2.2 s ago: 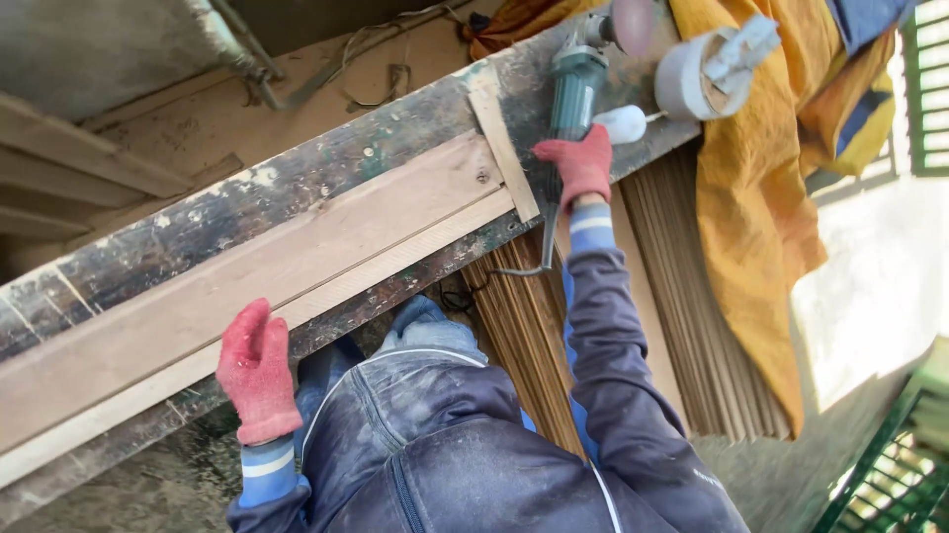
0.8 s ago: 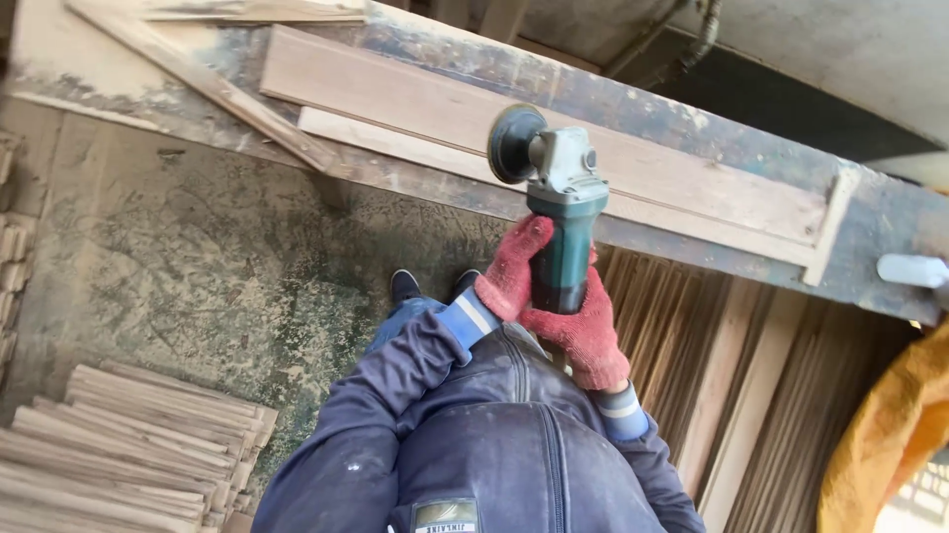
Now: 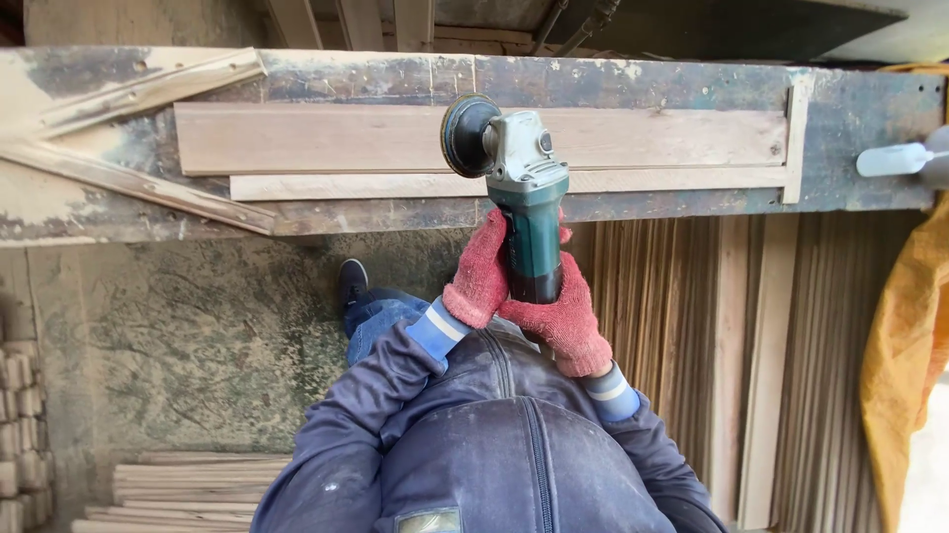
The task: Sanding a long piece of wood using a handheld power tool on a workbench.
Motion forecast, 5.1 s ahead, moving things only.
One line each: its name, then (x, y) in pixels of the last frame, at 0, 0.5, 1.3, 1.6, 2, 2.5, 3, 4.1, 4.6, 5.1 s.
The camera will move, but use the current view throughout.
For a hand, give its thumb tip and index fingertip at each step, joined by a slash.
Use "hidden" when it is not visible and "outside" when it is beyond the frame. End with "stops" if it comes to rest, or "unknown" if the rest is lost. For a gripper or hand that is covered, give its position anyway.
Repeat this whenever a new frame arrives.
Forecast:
teal and silver angle grinder with sanding disc: (528, 195) (400, 210) (410, 175) (448, 161) (440, 159) (396, 158) (321, 164) (274, 166) (399, 151) (487, 145)
left hand: (502, 193)/(542, 196) (382, 177)/(426, 178) (443, 212)/(428, 195) (469, 202)/(458, 183) (464, 202)/(453, 183) (422, 200)/(412, 182) (354, 202)/(344, 185) (313, 195)/(305, 180) (436, 191)/(422, 174) (508, 187)/(493, 169)
right hand: (477, 312)/(519, 262) (399, 292)/(442, 216) (383, 269)/(427, 241) (413, 246)/(451, 233) (404, 244)/(440, 234) (364, 249)/(402, 234) (290, 255)/(337, 228) (258, 261)/(309, 225) (370, 244)/(412, 224) (441, 233)/(477, 220)

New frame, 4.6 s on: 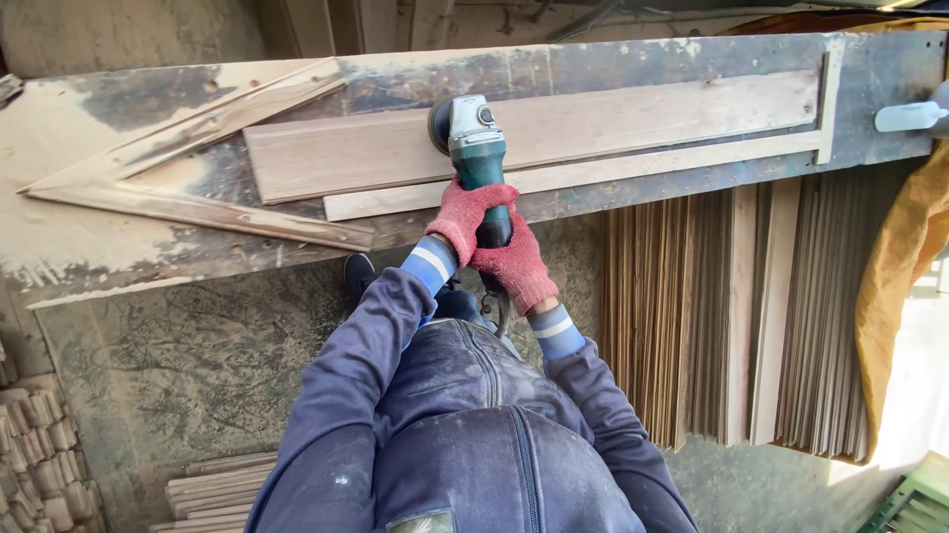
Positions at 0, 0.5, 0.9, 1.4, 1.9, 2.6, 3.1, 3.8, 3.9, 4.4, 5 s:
teal and silver angle grinder with sanding disc: (476, 155) (560, 142) (494, 141) (331, 167) (299, 185) (316, 182) (455, 175) (413, 172) (473, 167) (523, 185) (348, 204)
left hand: (519, 195)/(494, 176) (585, 185)/(561, 165) (526, 179)/(504, 162) (387, 196)/(366, 181) (354, 209)/(337, 194) (375, 205)/(357, 198) (491, 218)/(473, 195) (464, 202)/(442, 191) (512, 205)/(492, 190) (559, 225)/(534, 205) (400, 235)/(378, 220)
right hand: (459, 255)/(489, 229) (524, 236)/(550, 219) (472, 238)/(500, 213) (342, 273)/(369, 233) (317, 295)/(347, 247) (343, 285)/(371, 227) (430, 279)/(465, 241) (416, 272)/(442, 223) (449, 267)/(481, 229) (490, 279)/(521, 253) (353, 312)/(385, 265)

